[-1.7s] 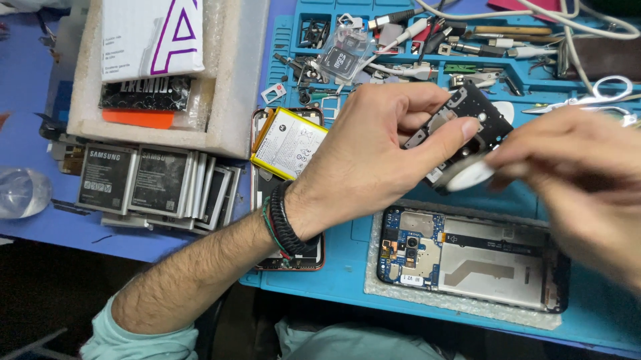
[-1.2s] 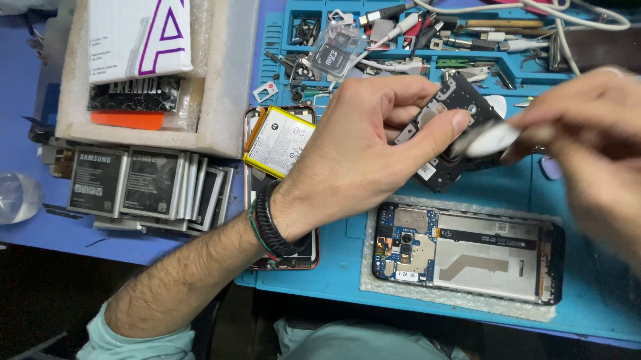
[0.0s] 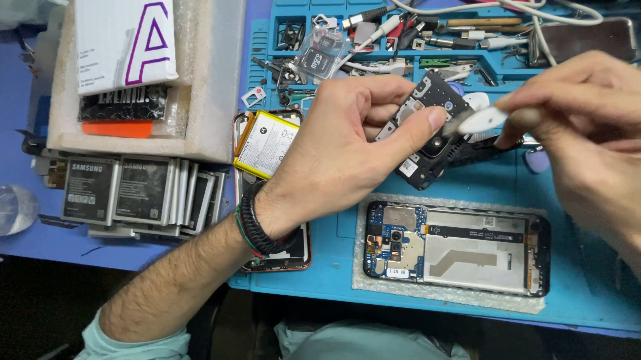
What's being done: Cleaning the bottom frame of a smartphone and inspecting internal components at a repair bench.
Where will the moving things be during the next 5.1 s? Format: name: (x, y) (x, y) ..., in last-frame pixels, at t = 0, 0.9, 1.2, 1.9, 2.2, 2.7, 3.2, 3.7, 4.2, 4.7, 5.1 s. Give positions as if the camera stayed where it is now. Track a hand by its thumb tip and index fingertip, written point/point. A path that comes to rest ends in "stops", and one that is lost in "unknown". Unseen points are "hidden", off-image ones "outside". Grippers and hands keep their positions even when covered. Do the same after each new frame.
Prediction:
black phone frame cover with camera lens: (429, 132) (423, 122) (441, 100) (416, 123) (416, 127) (423, 128) (425, 131) (432, 130) (419, 136) (434, 104) (420, 140)
white cleaning brush: (483, 121) (449, 173) (447, 170) (487, 117) (459, 141) (481, 124) (481, 128) (515, 83) (440, 186) (446, 192) (485, 134)
left hand: (442, 109)/(403, 144) (446, 108)/(436, 47) (443, 98)/(444, 92) (434, 104)/(422, 134) (439, 112)/(434, 139) (447, 112)/(447, 130) (452, 119)/(438, 142) (450, 117)/(449, 134) (440, 102)/(428, 45) (431, 88)/(402, 122) (432, 117)/(411, 151)
right hand: (517, 97)/(506, 104) (463, 141)/(467, 156) (460, 147)/(464, 157) (520, 101)/(513, 98) (492, 116)/(479, 121) (516, 98)/(500, 108) (517, 102)/(504, 105) (561, 77)/(538, 72) (455, 151)/(456, 157) (458, 172)/(452, 166) (516, 116)/(504, 115)

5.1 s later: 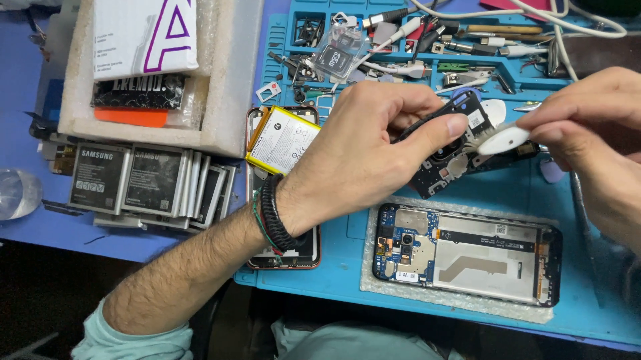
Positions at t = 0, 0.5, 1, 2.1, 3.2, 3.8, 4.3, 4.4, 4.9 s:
black phone frame cover with camera lens: (447, 143) (456, 149) (457, 155) (456, 122) (465, 136) (458, 129) (457, 131) (458, 131) (449, 152)
white cleaning brush: (503, 141) (449, 186) (464, 175) (566, 93) (597, 60) (477, 164) (459, 182) (454, 187) (475, 194)
left hand: (463, 120)/(436, 154) (476, 133)/(433, 164) (471, 133)/(447, 166) (452, 94)/(437, 135) (470, 113)/(445, 139) (475, 113)/(470, 99) (481, 122)/(486, 112) (481, 123)/(490, 107) (481, 139)/(478, 135)
right hand: (536, 125)/(524, 123) (479, 154)/(464, 166) (495, 146)/(480, 153) (604, 85)/(580, 83) (615, 55)/(605, 53) (499, 136)/(504, 141) (480, 160)/(489, 165) (473, 170)/(487, 172) (496, 181)/(489, 166)

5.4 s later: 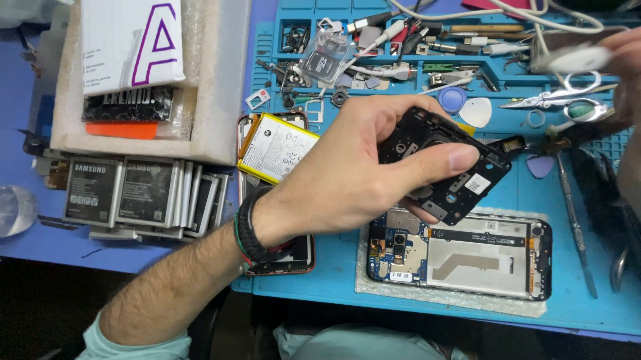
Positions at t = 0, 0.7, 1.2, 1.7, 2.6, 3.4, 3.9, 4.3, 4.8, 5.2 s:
black phone frame cover with camera lens: (441, 165) (428, 162) (428, 159) (411, 115) (426, 135) (424, 132) stops
white cleaning brush: (579, 61) (481, 136) (482, 130) (525, 80) (480, 162) (486, 158) stops
left hand: (470, 154)/(469, 150) (449, 162)/(478, 123) (451, 154)/(475, 118) (440, 123)/(449, 96) (447, 125)/(461, 109) (400, 71)/(458, 91) (362, 46)/(461, 101) (354, 44)/(462, 102) (362, 49)/(415, 33) (371, 45)/(458, 87)
right hand: (541, 136)/(524, 133) (511, 121)/(498, 124) (510, 109)/(498, 113) (547, 81)/(542, 68) (465, 170)/(484, 88) (467, 169)/(479, 87) (467, 167)/(477, 87) (472, 164)/(475, 87) stops

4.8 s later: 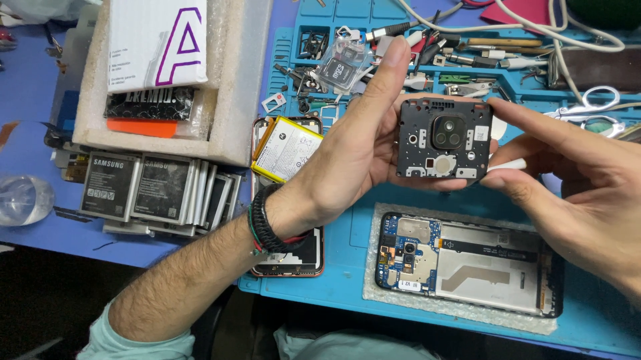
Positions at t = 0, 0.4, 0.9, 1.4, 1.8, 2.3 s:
black phone frame cover with camera lens: (445, 139) (443, 139) (450, 143) (447, 119) (464, 120) (477, 135)
white cleaning brush: (505, 166) (504, 166) (489, 167) (467, 176) (461, 187) (478, 178)
left hand: (395, 55)/(441, 41) (404, 52)/(483, 96) (443, 104)/(471, 142) (423, 95)/(434, 87) (430, 111)/(437, 89) (450, 126)/(476, 102)
right hand: (490, 172)/(498, 97) (491, 174)/(497, 98) (503, 151)/(502, 111) (494, 154)/(487, 147) (489, 165)/(492, 169) (518, 157)/(508, 150)

